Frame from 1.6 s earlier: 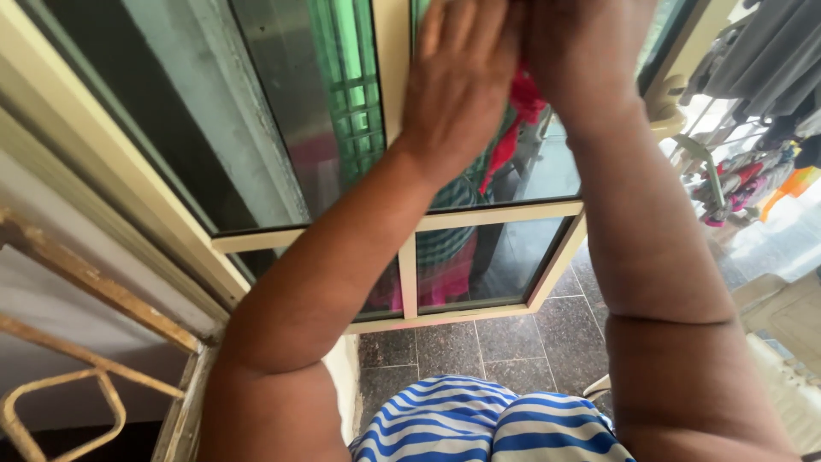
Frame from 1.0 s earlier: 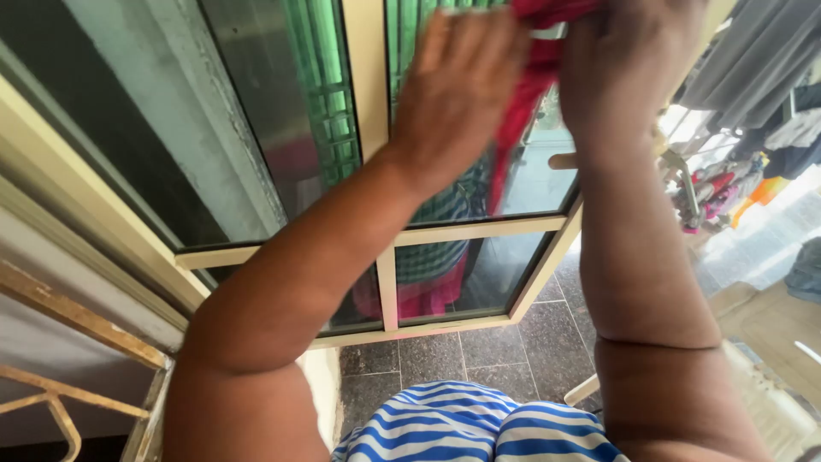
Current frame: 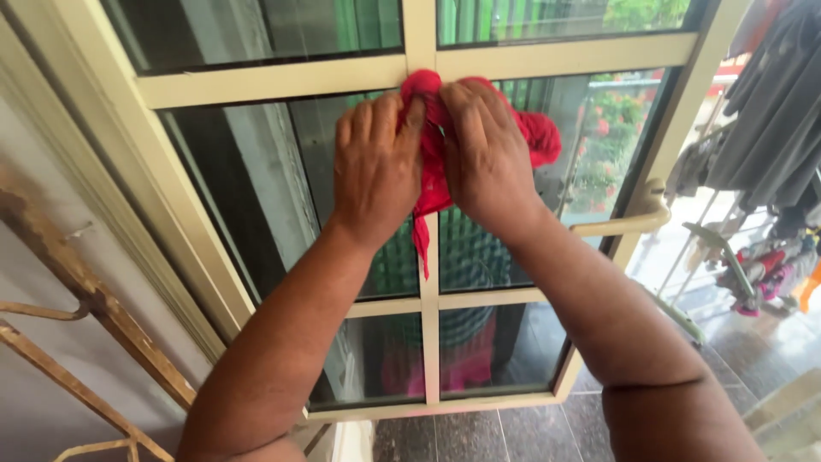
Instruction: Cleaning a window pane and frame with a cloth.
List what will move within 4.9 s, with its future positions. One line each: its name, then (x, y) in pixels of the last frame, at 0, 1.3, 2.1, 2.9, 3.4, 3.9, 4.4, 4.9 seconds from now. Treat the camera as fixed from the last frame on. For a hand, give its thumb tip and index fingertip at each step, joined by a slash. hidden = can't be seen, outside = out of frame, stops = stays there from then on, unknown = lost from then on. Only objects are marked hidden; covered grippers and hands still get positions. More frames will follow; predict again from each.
red cloth: (443, 135) (469, 155) (456, 154) (610, 155) (587, 193) (522, 270) (540, 254) (604, 150)
left hand: (413, 138)/(420, 98) (447, 108)/(455, 65) (443, 109)/(443, 54) (606, 98)/(628, 57) (569, 170)/(586, 145) (519, 236)/(528, 218) (520, 223)/(524, 214) unknown
right hand: (443, 135)/(444, 90) (492, 92)/(491, 77) (465, 97)/(467, 74) (653, 88)/(655, 91) (616, 147)/(629, 154) (553, 271)/(550, 254) (518, 291)/(535, 261) (543, 205)/(592, 161)

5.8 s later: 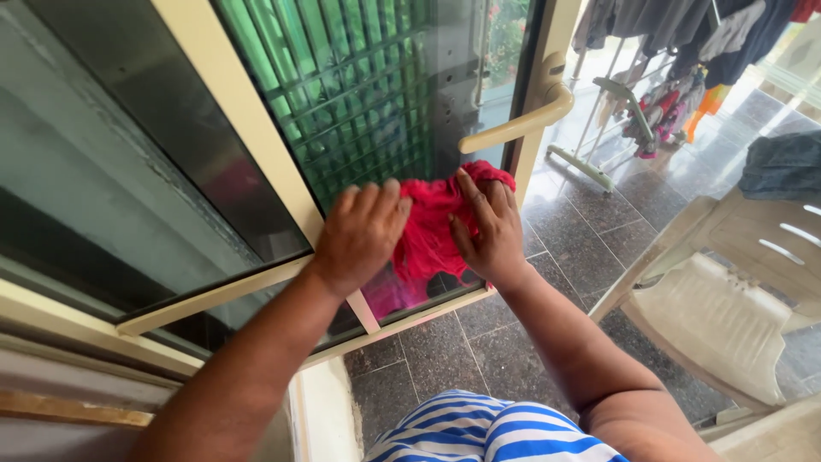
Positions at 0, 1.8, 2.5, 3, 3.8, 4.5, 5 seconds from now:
red cloth: (434, 225) (406, 98) (368, 235) (438, 228) (390, 181) (445, 224) (484, 158)
right hand: (453, 215)/(463, 169) (435, 35)/(444, 0) (370, 250)/(359, 230) (452, 215)/(450, 195) (404, 180)/(407, 124) (453, 213)/(446, 185) (477, 173)/(492, 116)

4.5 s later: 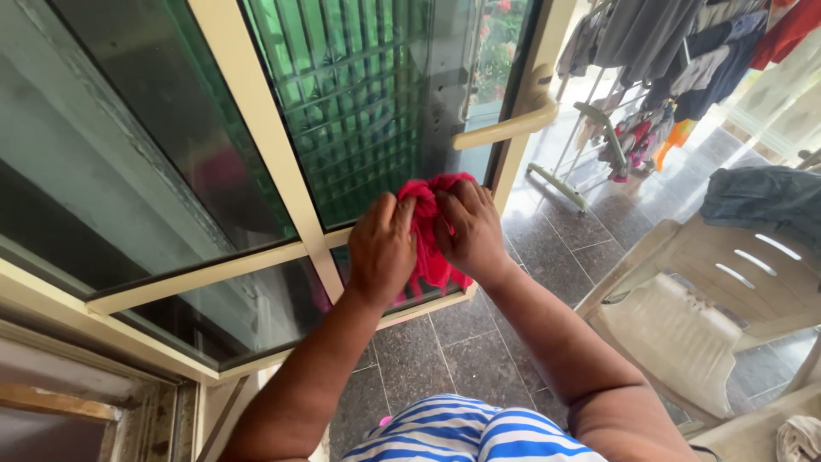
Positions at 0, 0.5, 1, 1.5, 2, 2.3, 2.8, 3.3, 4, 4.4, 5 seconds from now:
red cloth: (428, 228) (470, 166) (470, 219) (500, 281) (610, 357) (712, 427) outside outside outside outside outside
left hand: (409, 225)/(411, 198) (450, 158)/(452, 131) (460, 238)/(459, 206) (491, 290)/(492, 261) (604, 360)/(613, 340) (691, 421)/(717, 410) (795, 430)/outside outside outside outside outside
right hand: (436, 218)/(432, 190) (463, 181)/(480, 127) (471, 230)/(476, 202) (510, 285)/(509, 264) (618, 374)/(618, 362) (726, 443)/(728, 436) outside outside outside outside outside

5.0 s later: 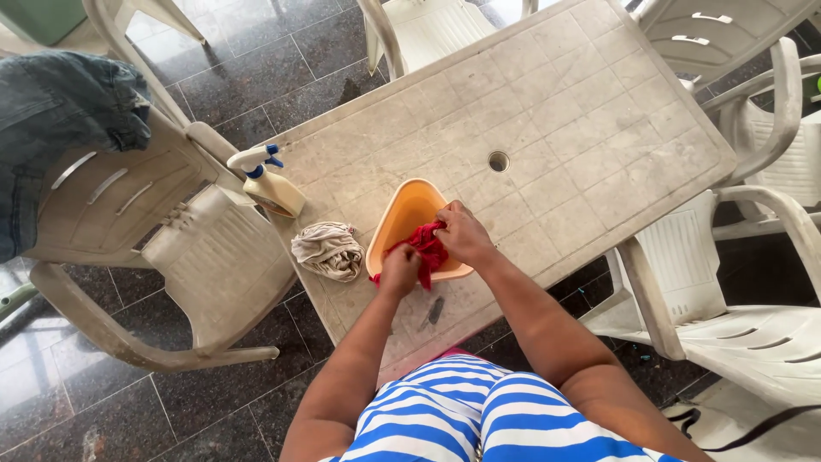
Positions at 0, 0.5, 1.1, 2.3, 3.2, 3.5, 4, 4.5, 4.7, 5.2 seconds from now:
red cloth: (426, 248) (416, 243) (412, 241) (411, 240) (412, 231) (425, 214) (428, 227) (418, 236) (411, 248) (427, 234)
left hand: (422, 256)/(419, 256) (411, 251)/(400, 238) (412, 256)/(398, 234) (416, 246)/(404, 237) (427, 254)/(401, 217) (426, 235)/(425, 225) (436, 236)/(419, 222) (426, 248)/(402, 230) (418, 250)/(418, 244) (405, 239)/(424, 259)
right hand: (436, 230)/(438, 219) (423, 226)/(427, 224) (426, 235)/(422, 230) (414, 252)/(414, 234) (421, 229)/(421, 220) (441, 212)/(438, 204) (425, 254)/(431, 217) (419, 241)/(421, 229) (410, 259)/(414, 230) (425, 236)/(431, 218)

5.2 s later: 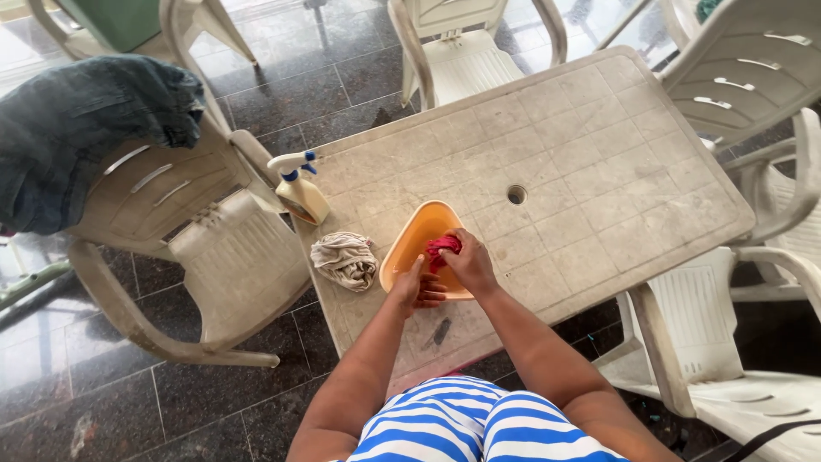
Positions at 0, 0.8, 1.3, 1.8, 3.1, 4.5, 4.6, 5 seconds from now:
red cloth: (443, 249) (441, 264) (433, 257) (435, 248) (429, 251) (426, 247) (428, 249) (439, 244)
left hand: (420, 255)/(436, 276) (423, 254)/(431, 258) (431, 245)/(440, 260) (445, 264)/(448, 254) (427, 238)/(431, 256) (417, 241)/(420, 243) (417, 239)/(424, 244) (441, 225)/(444, 244)
right hand: (441, 250)/(448, 234) (459, 235)/(457, 235) (441, 242)/(438, 232) (447, 232)/(444, 216) (446, 255)/(435, 220) (438, 269)/(440, 228) (439, 265)/(441, 225) (450, 230)/(453, 217)

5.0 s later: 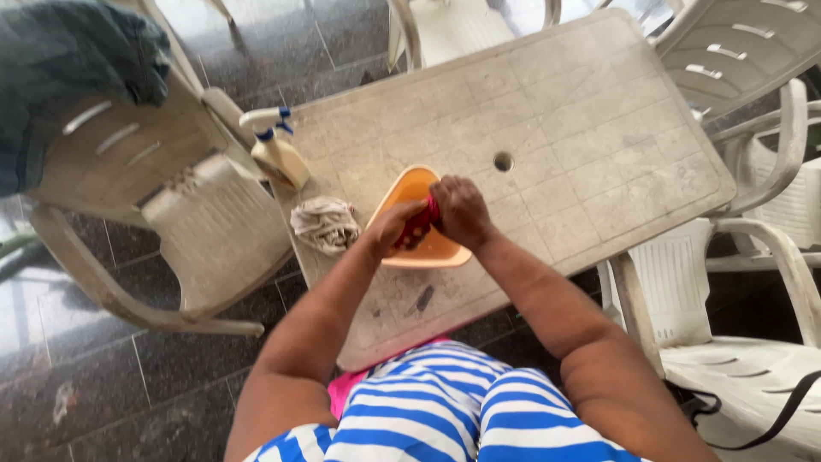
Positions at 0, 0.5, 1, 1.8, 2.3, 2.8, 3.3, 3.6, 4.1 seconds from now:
red cloth: (421, 221) (432, 214) (429, 221) (415, 222) (408, 225) (379, 265) (280, 394) outside outside
left hand: (422, 201)/(426, 221) (433, 209)/(431, 222) (431, 219)/(423, 225) (422, 230)/(404, 219) (410, 251)/(389, 227) (368, 275)/(371, 258) (244, 412)/(258, 391) outside outside
right hand: (432, 206)/(435, 192) (427, 216)/(437, 211) (421, 228)/(431, 223) (423, 235)/(430, 200) (422, 222)/(425, 210) (386, 249)/(386, 237) (268, 382)/(274, 368) outside outside

